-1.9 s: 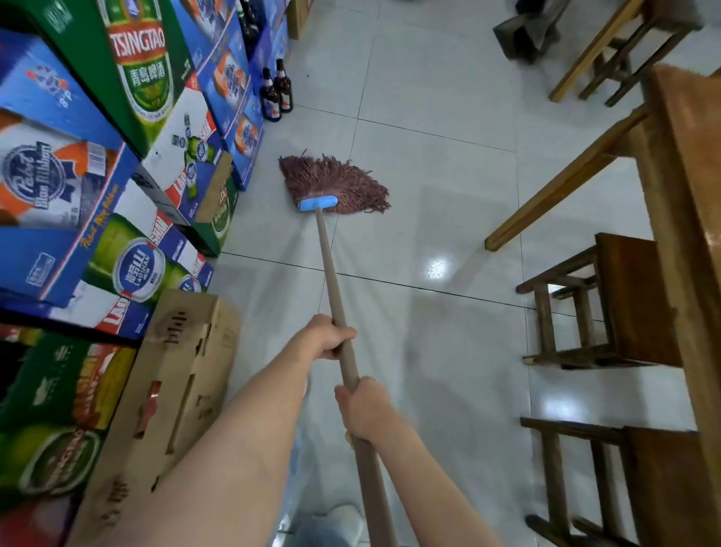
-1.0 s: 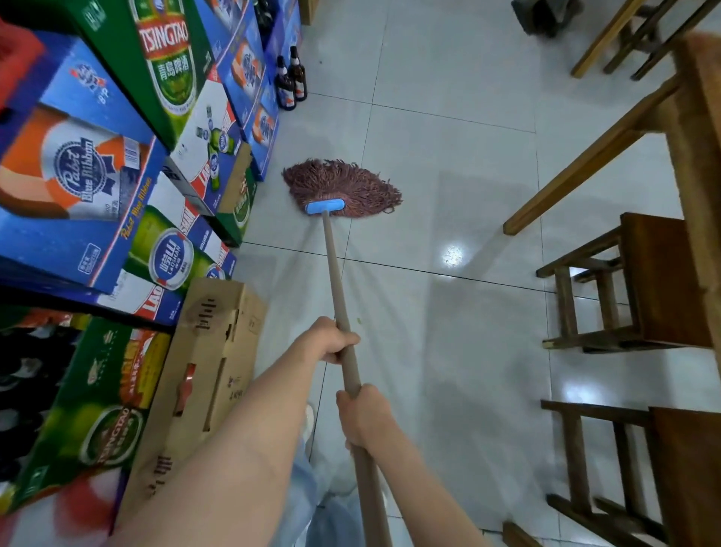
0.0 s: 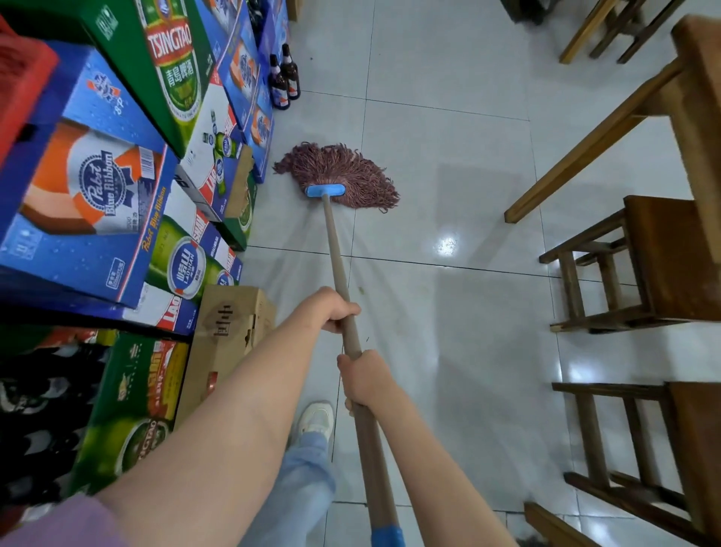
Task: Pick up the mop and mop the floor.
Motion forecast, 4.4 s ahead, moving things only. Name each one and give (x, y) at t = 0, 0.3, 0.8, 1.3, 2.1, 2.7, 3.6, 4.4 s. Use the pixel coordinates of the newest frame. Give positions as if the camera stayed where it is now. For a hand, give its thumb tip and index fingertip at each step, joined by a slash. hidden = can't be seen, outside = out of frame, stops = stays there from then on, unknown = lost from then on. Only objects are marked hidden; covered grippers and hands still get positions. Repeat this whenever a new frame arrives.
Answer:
string mop with wooden handle: (336, 254) (355, 312) (381, 415) (384, 390) (379, 304) (426, 449) outside (373, 493)
left hand: (358, 310)/(348, 313) (380, 372)/(369, 372) (407, 479)/(392, 472) (408, 448)/(392, 444) (402, 361)/(388, 360) (452, 507)/(437, 499) outside (379, 539)/(369, 527)
right hand: (338, 357)/(345, 371) (368, 435)/(379, 454) outside (401, 527)/outside (396, 416)/(402, 432) outside outside outside

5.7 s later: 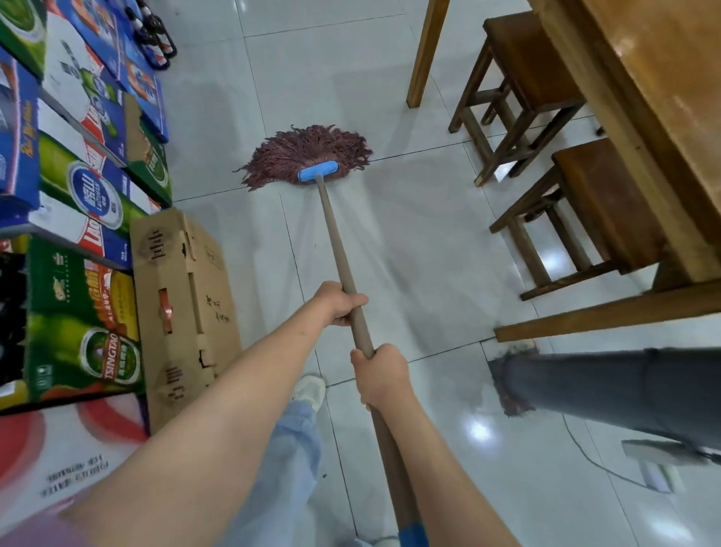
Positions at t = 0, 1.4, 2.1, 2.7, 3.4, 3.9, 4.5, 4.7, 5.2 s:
string mop with wooden handle: (336, 240) (397, 275) (373, 183) (398, 243) (451, 348) (478, 389) (506, 387) (490, 366) (428, 256)
left hand: (366, 299)/(358, 299) (421, 340)/(411, 340) (391, 246)/(385, 247) (420, 304)/(416, 306) (487, 423)/(466, 413) (510, 452)/(500, 448) (549, 441)/(541, 446) (532, 414)/(521, 417) (466, 299)/(462, 305)
right hand: (354, 349)/(362, 365) (408, 389)/(418, 409) (374, 271)/(379, 286) (410, 344)/(422, 360) (497, 502)/(509, 521) (529, 541)/outside (585, 531)/(591, 542) (557, 495)/(559, 502) (476, 348)/(486, 360)

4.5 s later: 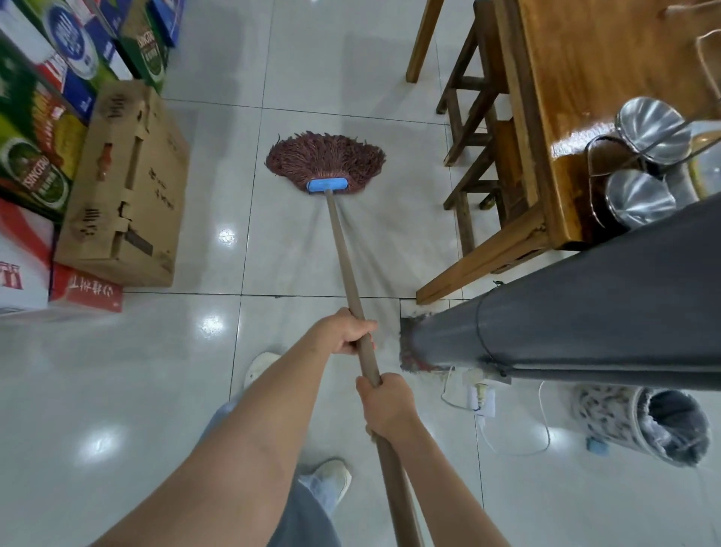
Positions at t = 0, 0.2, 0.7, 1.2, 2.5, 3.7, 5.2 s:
string mop with wooden handle: (344, 257) (337, 238) (319, 138) (295, 114) (305, 280) (245, 153) (265, 239)
left hand: (374, 325)/(368, 329) (368, 299)/(360, 302) (348, 194)/(342, 197) (319, 170)/(314, 170) (353, 337)/(349, 343) (294, 211)/(291, 219) (322, 303)/(316, 308)
right hand: (359, 376)/(364, 391) (347, 343)/(353, 358) (329, 217)/(335, 231) (294, 190)/(301, 202) (342, 402)/(356, 410) (274, 240)/(285, 249) (302, 348)/(319, 361)

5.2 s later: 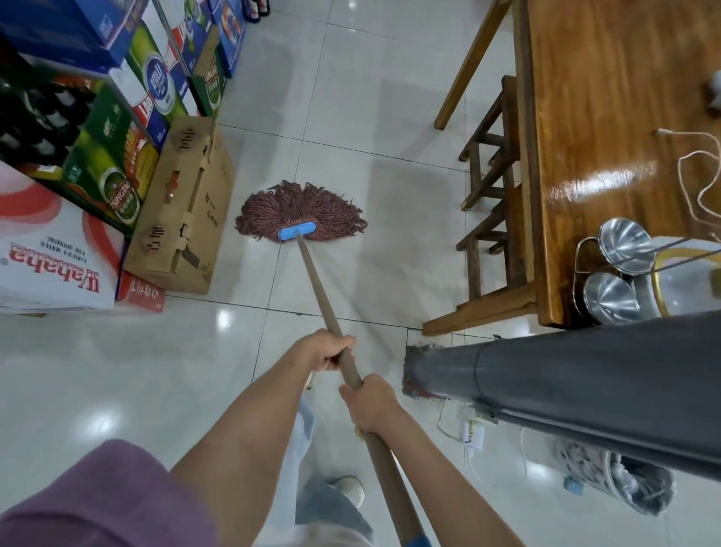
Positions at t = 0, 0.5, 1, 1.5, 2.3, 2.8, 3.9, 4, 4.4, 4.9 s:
string mop with wooden handle: (319, 291) (305, 227) (319, 273) (358, 369) (320, 339) (288, 340) (270, 504) (268, 495) (237, 433) (196, 422)
left hand: (354, 343)/(349, 346) (335, 274)/(329, 279) (356, 321)/(352, 326) (405, 424)/(404, 429) (362, 390)/(358, 396) (326, 400)/(322, 405) outside outside (275, 498)/(265, 506) (231, 485)/(219, 494)
right hand: (343, 383)/(354, 394) (318, 302)/(330, 312) (347, 362)/(358, 374) (410, 494)/(424, 502) (354, 445)/(368, 454) (306, 456)/(321, 466) outside outside outside outside

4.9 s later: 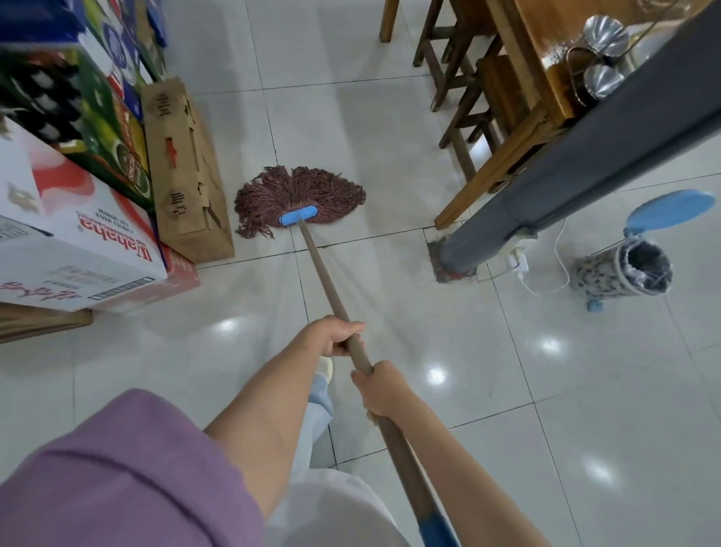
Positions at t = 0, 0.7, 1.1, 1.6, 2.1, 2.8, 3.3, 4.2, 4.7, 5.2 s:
string mop with wooden handle: (324, 277) (341, 401) (324, 391) (324, 335) (337, 341) (388, 382) (378, 331) (363, 177) (366, 105) (339, 17)
left hand: (364, 326)/(360, 332) (382, 455)/(376, 465) (356, 438)/(349, 445) (357, 403)/(352, 405) (373, 405)/(367, 408) (426, 427)/(421, 440) (406, 383)/(399, 389) (389, 230)/(382, 233) (391, 156)/(383, 162) (360, 73)/(354, 75)
right hand: (355, 372)/(367, 385) (370, 533)/outside (337, 506)/(344, 530) (340, 455)/(346, 475) (362, 462)/(371, 485) (421, 499)/(436, 530) (394, 436)/(402, 452) (376, 249)/(386, 261) (384, 166)/(392, 178) (348, 67)/(354, 73)

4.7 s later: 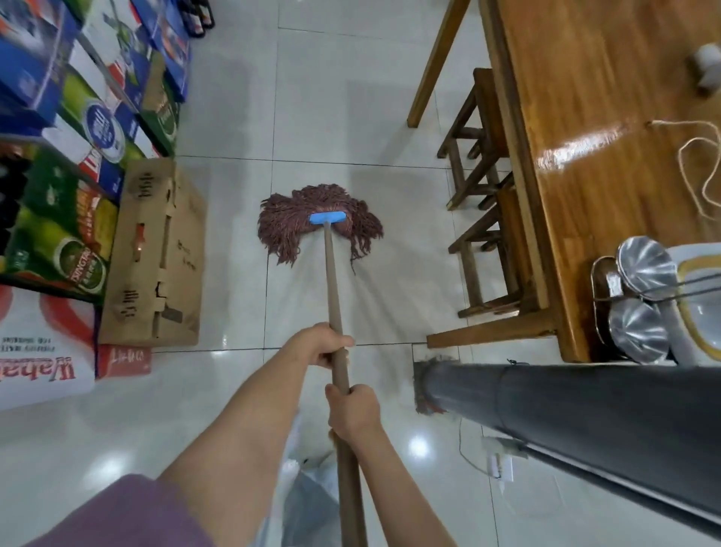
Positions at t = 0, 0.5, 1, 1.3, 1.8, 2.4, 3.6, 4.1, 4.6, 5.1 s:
string mop with wooden handle: (332, 283) (327, 164) (360, 69) (366, 18) outside outside outside outside outside outside
left hand: (354, 342)/(345, 343) (343, 225)/(335, 225) (374, 125)/(370, 120) (378, 73)/(375, 68) outside/(372, 4) outside outside outside outside outside
right hand: (330, 386)/(336, 402) (317, 239)/(320, 251) (359, 126)/(364, 131) (368, 68)/(374, 68) outside outside outside outside outside outside

